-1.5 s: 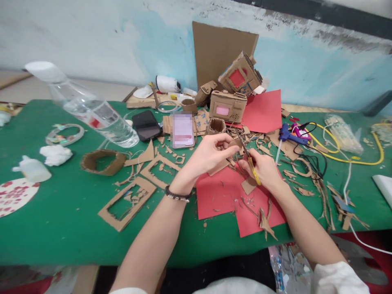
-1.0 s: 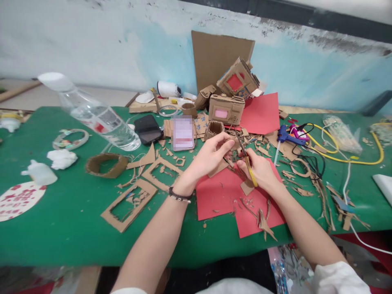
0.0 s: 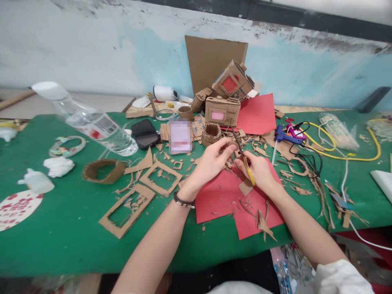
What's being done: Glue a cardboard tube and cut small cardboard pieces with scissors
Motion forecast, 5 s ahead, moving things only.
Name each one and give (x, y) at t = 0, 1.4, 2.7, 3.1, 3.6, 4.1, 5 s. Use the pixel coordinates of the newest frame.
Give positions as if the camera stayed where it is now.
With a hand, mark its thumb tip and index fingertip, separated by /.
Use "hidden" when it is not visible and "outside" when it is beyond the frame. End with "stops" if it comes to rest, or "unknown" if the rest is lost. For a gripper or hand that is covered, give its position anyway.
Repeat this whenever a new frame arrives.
left hand: (237, 145)/(234, 151) (236, 151)/(234, 155) (241, 143)/(233, 146) (238, 145)/(231, 148) (236, 142)/(229, 146) (238, 141)/(228, 143) (232, 142)/(229, 141)

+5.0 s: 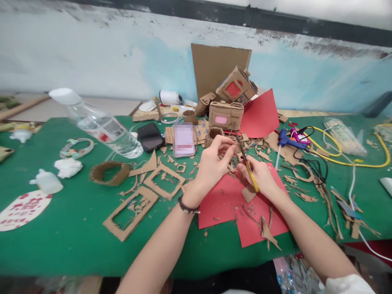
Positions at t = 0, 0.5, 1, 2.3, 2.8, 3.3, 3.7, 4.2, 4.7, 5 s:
tiny cardboard piece: (236, 145) (234, 143) (239, 146) (237, 153) (235, 144) (237, 146) stops
left hand: (236, 147)/(233, 145) (235, 146)/(231, 144) (241, 148)/(234, 147) (237, 154)/(233, 161) (232, 144)/(233, 152) (238, 146)/(236, 153) (239, 147)/(231, 149) stops
right hand: (237, 163)/(243, 169) (235, 166)/(238, 166) (234, 165)/(236, 164) (235, 168)/(239, 168) (237, 165)/(242, 167) (237, 165)/(240, 166) (236, 166)/(240, 166) (238, 165)/(243, 166) stops

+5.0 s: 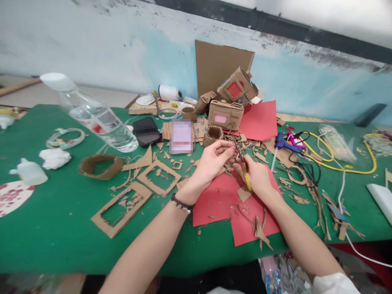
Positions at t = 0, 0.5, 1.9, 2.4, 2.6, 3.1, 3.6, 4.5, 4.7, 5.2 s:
scissors with yellow and red handles: (243, 162) (249, 154) hidden (260, 150) (261, 149) (262, 152) (258, 152) (252, 152) (252, 151) (258, 149)
tiny cardboard piece: (235, 148) (234, 147) (267, 135) (266, 135) (267, 136) (268, 141) (264, 138) (254, 136) (248, 137) (255, 128)
left hand: (239, 148)/(232, 148) (238, 146)/(230, 145) (273, 134)/(261, 136) (274, 134)/(262, 137) (273, 136)/(262, 138) (273, 140)/(261, 144) (269, 141)/(261, 141) (252, 140)/(253, 140) (247, 140)/(249, 142) (258, 130)/(254, 131)

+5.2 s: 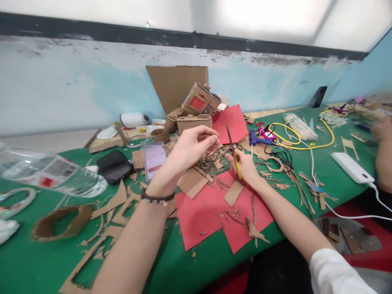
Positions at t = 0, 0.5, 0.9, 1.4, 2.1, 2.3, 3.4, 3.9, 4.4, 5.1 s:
scissors with yellow and red handles: (233, 152) (244, 151) (247, 147) (243, 148) (232, 153) (233, 152) (229, 157) (232, 155) (229, 154) (228, 159)
tiny cardboard piece: (219, 136) (229, 146) (231, 150) (231, 146) (230, 140) (230, 141) (222, 143) (225, 142) (226, 140) (216, 141)
left hand: (221, 137)/(219, 138) (229, 147)/(229, 147) (232, 153)/(229, 149) (233, 143)/(229, 144) (233, 139)/(227, 141) (234, 139)/(228, 143) (221, 147)/(222, 145) (223, 144)/(222, 144) (225, 141)/(225, 147) (216, 144)/(215, 151)
right hand: (225, 154)/(230, 161) (230, 151)/(230, 151) (230, 150)/(232, 155) (230, 150)/(231, 155) (224, 157)/(221, 159) (225, 156)/(221, 159) (222, 160)/(227, 162) (223, 158)/(229, 163) (221, 158)/(226, 168) (220, 162)/(226, 166)

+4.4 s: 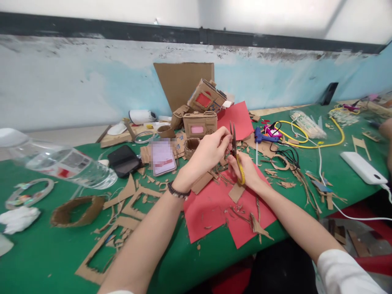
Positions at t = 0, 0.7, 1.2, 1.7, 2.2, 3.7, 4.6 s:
scissors with yellow and red handles: (235, 150) (233, 156) (237, 150) (228, 152) (227, 148) (236, 145) (248, 143)
tiny cardboard piece: (232, 136) (221, 137) (218, 134) (211, 150) (166, 186) hidden hidden
left hand: (231, 137)/(230, 144) (222, 141)/(220, 148) (221, 133)/(218, 142) (213, 151)/(211, 156) (163, 187)/(164, 194) (185, 205)/(190, 196) (162, 206)/(161, 194)
right hand: (226, 155)/(230, 164) (224, 159)/(231, 163) (229, 153)/(236, 157) (232, 159)/(230, 152) (231, 156)/(229, 148) (235, 154)/(236, 146) (244, 147)/(245, 143)

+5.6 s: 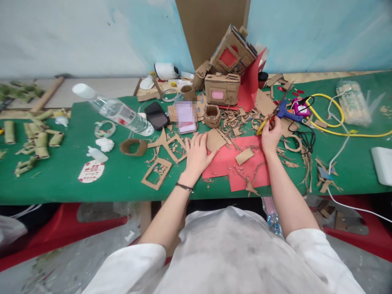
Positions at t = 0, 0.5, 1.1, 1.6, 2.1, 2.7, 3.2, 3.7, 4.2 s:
scissors with yellow and red handles: (273, 117) (273, 116) (275, 116) (275, 115) (276, 113) (281, 106) (235, 158) (223, 156) (219, 156)
corrugated cardboard rectangle: (214, 141) (212, 140) (214, 148) (216, 149) (217, 147) (213, 144) (203, 138) stops
left hand: (218, 148)/(209, 133) (209, 150)/(207, 137) (207, 151)/(207, 148) (214, 154)/(211, 154) (212, 153)/(211, 149) (209, 150)/(208, 146) (199, 145)/(196, 142) (208, 148)/(196, 135) (206, 145)/(198, 138)
right hand: (268, 119)/(267, 115) (270, 120)/(269, 114) (268, 120)/(272, 113) (267, 121)/(271, 114) (268, 121)/(272, 114) (271, 113)/(273, 107) (232, 166)/(224, 164) (231, 159)/(212, 170) (226, 159)/(215, 174)

